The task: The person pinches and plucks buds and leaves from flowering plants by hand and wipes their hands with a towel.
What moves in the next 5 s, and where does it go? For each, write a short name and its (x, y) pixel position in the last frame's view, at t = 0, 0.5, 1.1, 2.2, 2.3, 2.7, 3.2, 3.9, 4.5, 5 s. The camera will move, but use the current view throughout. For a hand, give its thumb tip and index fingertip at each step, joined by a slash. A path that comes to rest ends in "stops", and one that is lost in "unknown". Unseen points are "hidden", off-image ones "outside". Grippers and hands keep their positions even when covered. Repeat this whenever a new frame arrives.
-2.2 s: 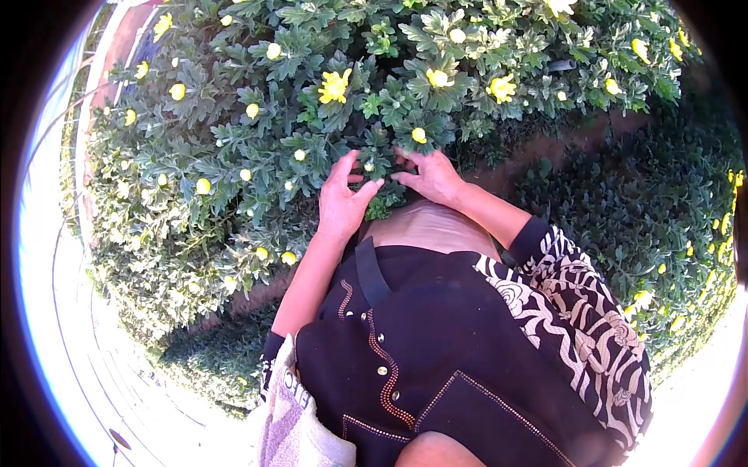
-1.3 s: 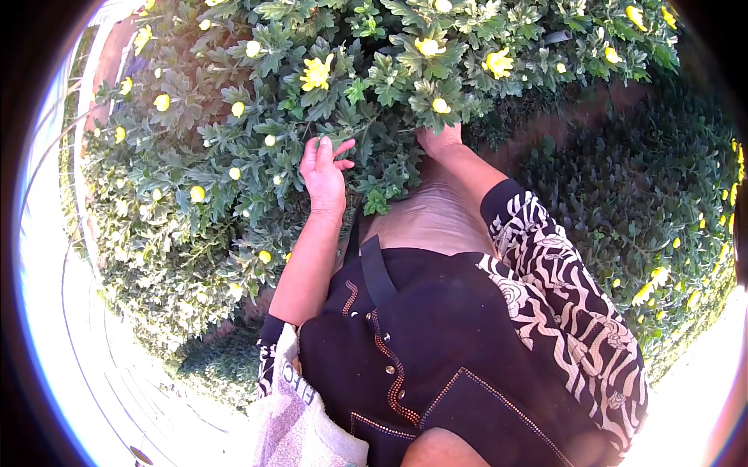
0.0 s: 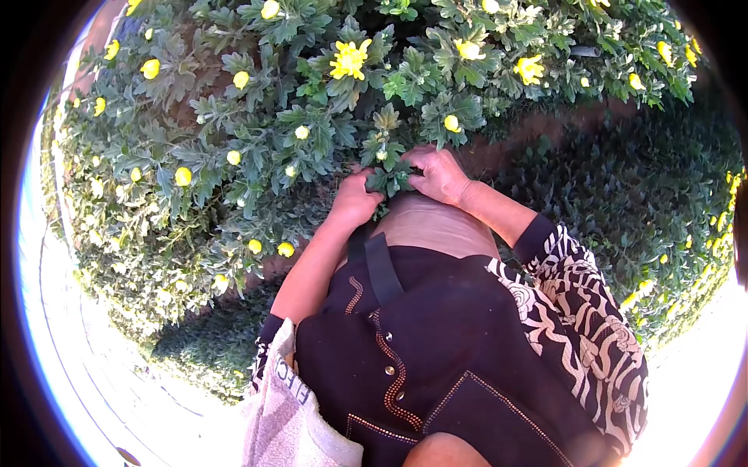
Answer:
left hand: (385, 194)/(383, 178) (386, 181)/(381, 161) (372, 176)/(370, 160) (349, 96)/(333, 81) (346, 104)/(332, 89) (362, 131)/(345, 109) (375, 139)/(377, 137) (490, 181)/(492, 176) (588, 122)/(586, 118) (585, 113)/(584, 112)
right hand: (411, 178)/(402, 164) (399, 173)/(391, 162) (420, 130)/(414, 110) (407, 114)/(396, 111) (417, 107)/(405, 107) (400, 85)/(404, 80) (513, 153)/(519, 146) (566, 130)/(562, 125) (624, 88)/(635, 90) (638, 73)/(634, 66)

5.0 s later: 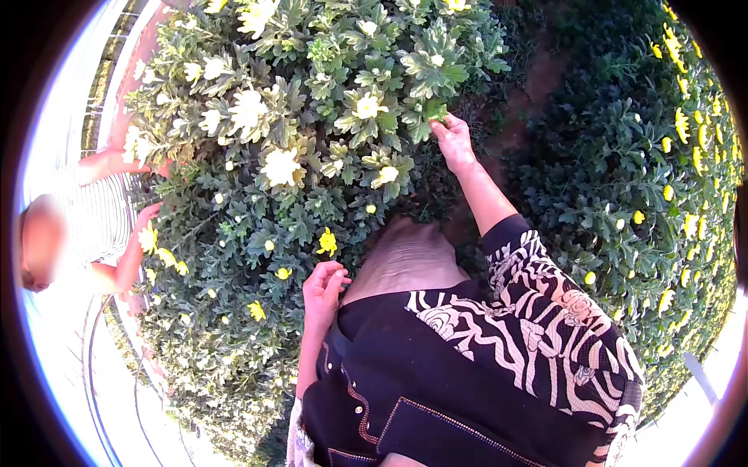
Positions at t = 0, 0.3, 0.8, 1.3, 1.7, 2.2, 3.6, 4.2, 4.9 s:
small leafy shoot: hidden hidden hidden hidden hidden hidden (319, 73) (311, 90) (306, 90)
left hand: (340, 272)/(343, 269) (342, 257)/(344, 253) (359, 146)/(338, 114) (330, 114)/(322, 110) (329, 114)/(320, 112) (333, 140)/(323, 135) (333, 76)/(328, 70) (318, 97)/(324, 94) (308, 88)/(312, 89)
right hand: (427, 120)/(424, 113) (439, 114)/(435, 118) (374, 133)/(387, 104) (407, 103)/(405, 108) (358, 140)/(368, 121) (402, 123)/(405, 114) (342, 64)/(344, 69) (357, 61)/(354, 68) (397, 112)/(391, 108)

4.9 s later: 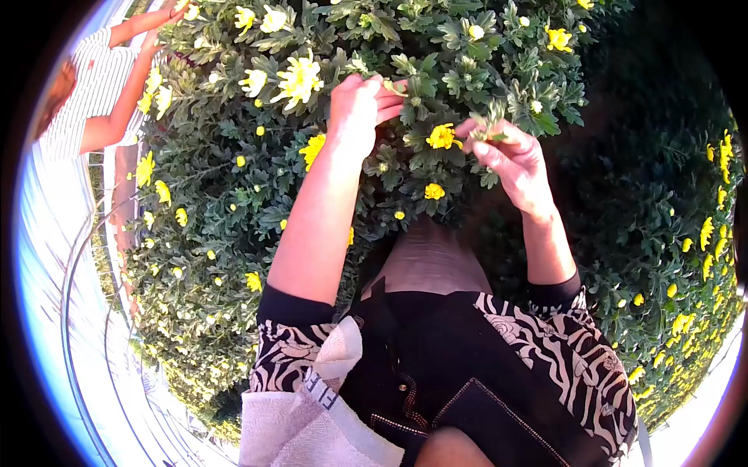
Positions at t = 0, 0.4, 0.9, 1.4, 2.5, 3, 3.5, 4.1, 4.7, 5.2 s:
leafy green sprig: (489, 131) (425, 237) hidden hidden hidden hidden hidden hidden hidden hidden
left hand: (377, 76)/(380, 78) (396, 252)/(392, 227) (321, 246)/(325, 237) (303, 208)/(302, 197) (302, 190)/(300, 184) (297, 185)/(290, 176) (290, 175)/(285, 171) (292, 174)/(287, 172) (299, 181)/(298, 177) (309, 185)/(307, 181)
right hand: (475, 147)/(471, 141) (446, 238)/(440, 230) (368, 195)/(366, 188) (334, 168)/(333, 158) (316, 172)/(322, 166) (297, 158)/(304, 141) (312, 159)/(323, 152) (304, 169)/(297, 157) (310, 171)/(305, 154) (326, 143)/(329, 133)

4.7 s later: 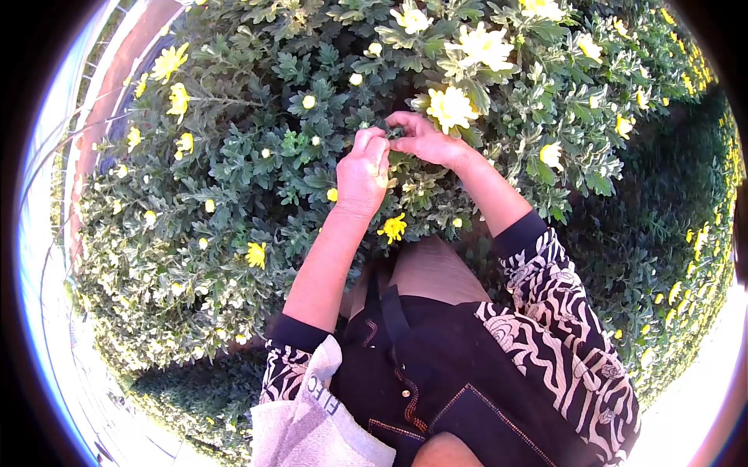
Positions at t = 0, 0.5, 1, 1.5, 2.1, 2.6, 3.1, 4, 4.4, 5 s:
bright green leafy shoot: (293, 145) (293, 145) (293, 145) (301, 147) (296, 137) (290, 138) (304, 193) (265, 303) hidden hidden
left hand: (384, 151)/(387, 146) (393, 160)/(396, 154) (295, 176)/(294, 173) (305, 161)/(299, 153) (299, 151)/(299, 154) (292, 147)/(292, 147) (285, 196)/(284, 190) (278, 301)/(284, 299) (313, 328)/(313, 328) (298, 257)/(283, 244)
right hand: (389, 145)/(382, 125) (409, 123)/(413, 115) (382, 108)/(372, 106) (329, 150)/(316, 146) (311, 149)/(309, 140) (356, 182)/(354, 183) (322, 188)/(306, 176) (409, 271)/(407, 265) (459, 277)/(457, 262) (456, 298)/(455, 284)

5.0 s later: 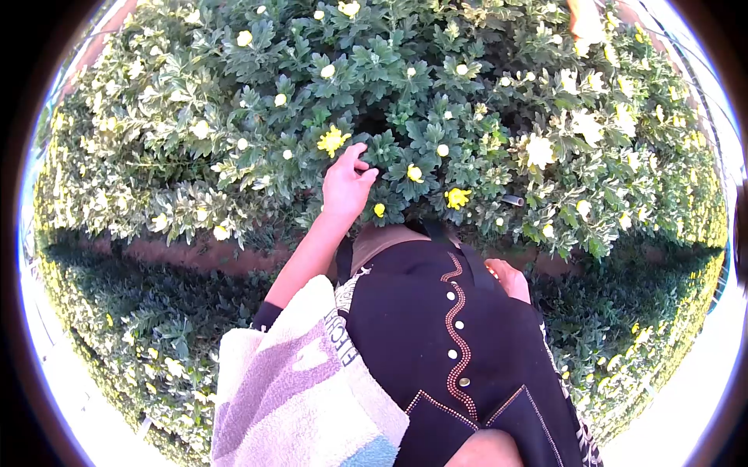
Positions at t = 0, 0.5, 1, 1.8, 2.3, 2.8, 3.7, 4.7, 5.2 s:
left hand: (374, 171)/(366, 152) (377, 162)/(374, 141) (368, 172)/(368, 161) (371, 130)/(371, 123) (394, 130)/(391, 119) (392, 131)/(390, 125) (397, 131)/(396, 126) (391, 133)/(390, 130) (398, 137)/(391, 135)
right hand: (487, 275)/(490, 263) (402, 167)/(399, 155) (381, 170)/(378, 168) (405, 116)/(430, 108) (401, 131)/(402, 119) (427, 134)/(423, 130) (413, 124)/(415, 121) (402, 133)/(404, 127) (402, 132)/(410, 117)

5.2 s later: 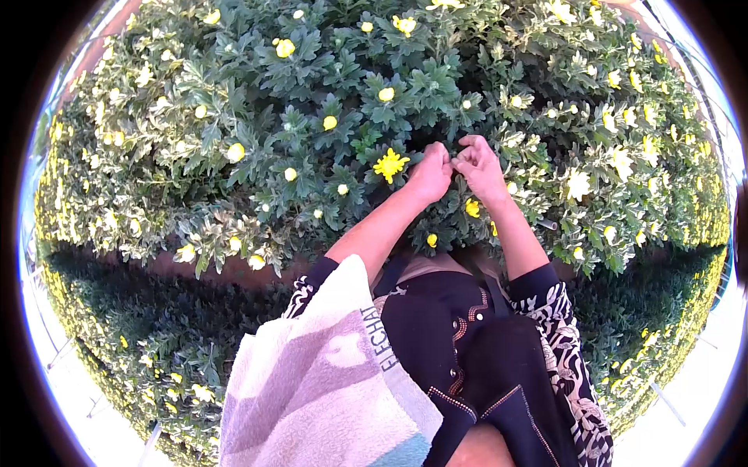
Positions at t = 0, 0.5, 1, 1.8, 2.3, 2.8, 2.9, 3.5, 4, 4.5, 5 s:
pastel patterned towel: (321, 379) (321, 379) (321, 379) (321, 379) (321, 379) (321, 379) (321, 379) (321, 379) (321, 379) (321, 379) (353, 451)
left hand: (449, 165)/(442, 163) (321, 234)/(335, 234) (339, 174)/(326, 171) (308, 169)/(308, 169) (350, 187)/(347, 189) (327, 21)/(326, 16) (332, 3)/(331, 1) (361, 14)/(361, 8) (350, 40)/(344, 38) (337, 17)/(336, 12) outside
right hand: (454, 162)/(461, 145) (501, 237)/(504, 227) (504, 260)/(507, 252) (500, 271)/(506, 259) (496, 279)/(501, 268) (503, 294)/(507, 286) (504, 296)/(507, 289) (494, 328)/(499, 324) (495, 324)/(500, 320) (509, 311)/(514, 303) (414, 460)/outside

